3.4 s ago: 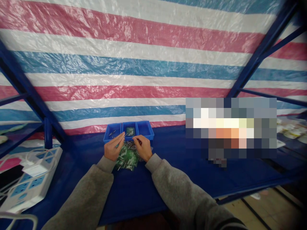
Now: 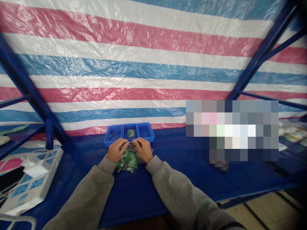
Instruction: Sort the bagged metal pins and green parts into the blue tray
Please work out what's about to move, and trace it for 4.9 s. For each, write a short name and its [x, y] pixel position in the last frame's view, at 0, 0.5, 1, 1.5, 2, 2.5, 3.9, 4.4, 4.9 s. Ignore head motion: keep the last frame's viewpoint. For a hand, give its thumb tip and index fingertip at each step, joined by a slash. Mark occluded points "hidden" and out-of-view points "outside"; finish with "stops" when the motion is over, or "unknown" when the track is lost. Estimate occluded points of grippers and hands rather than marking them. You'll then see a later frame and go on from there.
small metal pin: [130, 142] [130, 142] [130, 140] [128, 141] [129, 143] [129, 143] [129, 142] [118, 130] hidden
left hand: [128, 145]/[129, 144] [127, 143]/[128, 145] [124, 140]/[124, 141] [126, 142]/[126, 140] [127, 143]/[127, 141] [127, 143]/[126, 145] [126, 142]/[128, 139] [118, 134]/[118, 129] [124, 144]/[125, 142]
right hand: [134, 141]/[133, 145] [132, 143]/[133, 145] [134, 140]/[132, 144] [133, 142]/[131, 142] [131, 144]/[130, 146] [132, 144]/[131, 147] [132, 144]/[131, 145] [135, 141]/[133, 144] [133, 152]/[133, 150]

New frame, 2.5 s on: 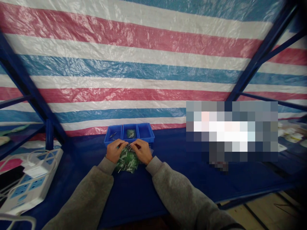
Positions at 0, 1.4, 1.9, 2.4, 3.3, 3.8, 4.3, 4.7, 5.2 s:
small metal pin: [129, 143] [129, 143] [118, 130] hidden hidden hidden hidden hidden hidden
small metal pin: hidden hidden hidden hidden [131, 149] [132, 145] stops
left hand: [127, 144]/[126, 145] [126, 143]/[128, 139] [118, 134]/[118, 130] [124, 144]/[125, 143] [126, 145]/[128, 145] [129, 148]/[130, 145] [126, 144]/[126, 144] [126, 144]/[126, 148] [128, 147]/[129, 147]
right hand: [131, 145]/[131, 148] [132, 144]/[131, 145] [135, 142]/[133, 144] [133, 152]/[133, 151] [134, 153]/[133, 153] [133, 143]/[134, 143] stops

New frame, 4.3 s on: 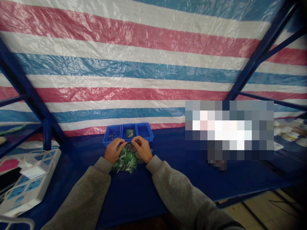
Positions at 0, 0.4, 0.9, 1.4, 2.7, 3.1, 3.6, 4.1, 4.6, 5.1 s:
left hand: [126, 144]/[126, 144] [125, 144]/[125, 147] [127, 146]/[128, 147] [126, 146]/[125, 149] [127, 148]/[125, 152] [127, 146]/[127, 146] [129, 148]/[128, 148] [128, 147]/[128, 150] [128, 147]/[128, 148] [126, 144]/[126, 144]

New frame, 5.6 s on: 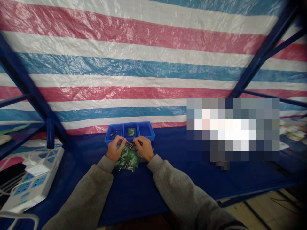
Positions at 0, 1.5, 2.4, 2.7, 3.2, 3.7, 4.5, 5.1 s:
small metal pin: [130, 141] [131, 142] [131, 142] [130, 143] [131, 141] [117, 131] hidden hidden
left hand: [125, 141]/[126, 141] [129, 144]/[129, 147] [130, 144]/[130, 145] [127, 143]/[128, 145] [128, 142]/[128, 143] [116, 136]/[117, 134] [122, 140]/[124, 138] [126, 143]/[128, 140]
right hand: [135, 140]/[133, 143] [133, 142]/[132, 144] [134, 140]/[136, 148] [132, 143]/[132, 145] [133, 141]/[134, 147] [134, 140]/[135, 147] [132, 163]/[138, 157] [133, 149]/[135, 149]

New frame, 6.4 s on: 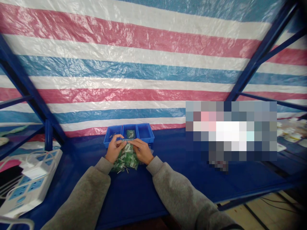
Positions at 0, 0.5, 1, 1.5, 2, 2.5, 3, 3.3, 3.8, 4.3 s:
left hand: [126, 142]/[125, 138] [128, 146]/[129, 144] [126, 144]/[127, 144] [125, 142]/[126, 139] [126, 142]/[123, 140] [128, 143]/[126, 139] [127, 143]/[129, 143] [129, 143]/[127, 138] [126, 142]/[128, 143] [126, 141]/[126, 143]
right hand: [135, 146]/[127, 144] [132, 145]/[130, 143] [136, 141]/[134, 139] [134, 143]/[132, 142] [134, 144]/[130, 142] [135, 142]/[132, 140] [134, 143]/[133, 143] [135, 143]/[131, 138] [134, 143]/[133, 143] [134, 143]/[132, 144]

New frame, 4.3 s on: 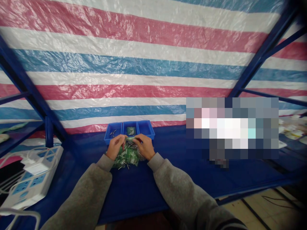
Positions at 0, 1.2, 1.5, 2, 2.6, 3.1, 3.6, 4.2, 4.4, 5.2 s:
small clear bag with green part: [130, 140] [130, 130] stops
small clear plastic bag: hidden hidden hidden hidden hidden [142, 153] [140, 153] [141, 151] [141, 151] [138, 134]
left hand: [126, 138]/[127, 140] [126, 167]/[128, 148] [129, 163]/[130, 146] [130, 158]/[131, 145] [131, 159]/[131, 145] [131, 161]/[131, 145] [132, 161]/[132, 145] unknown
right hand: [134, 140]/[133, 140] [135, 166]/[136, 145] [134, 162]/[136, 143] [133, 159]/[135, 143] [134, 159]/[136, 141] [137, 159]/[141, 149] [142, 151]/[142, 152] [143, 151]/[143, 153] [144, 149]/[142, 150] [139, 131]/[138, 134]

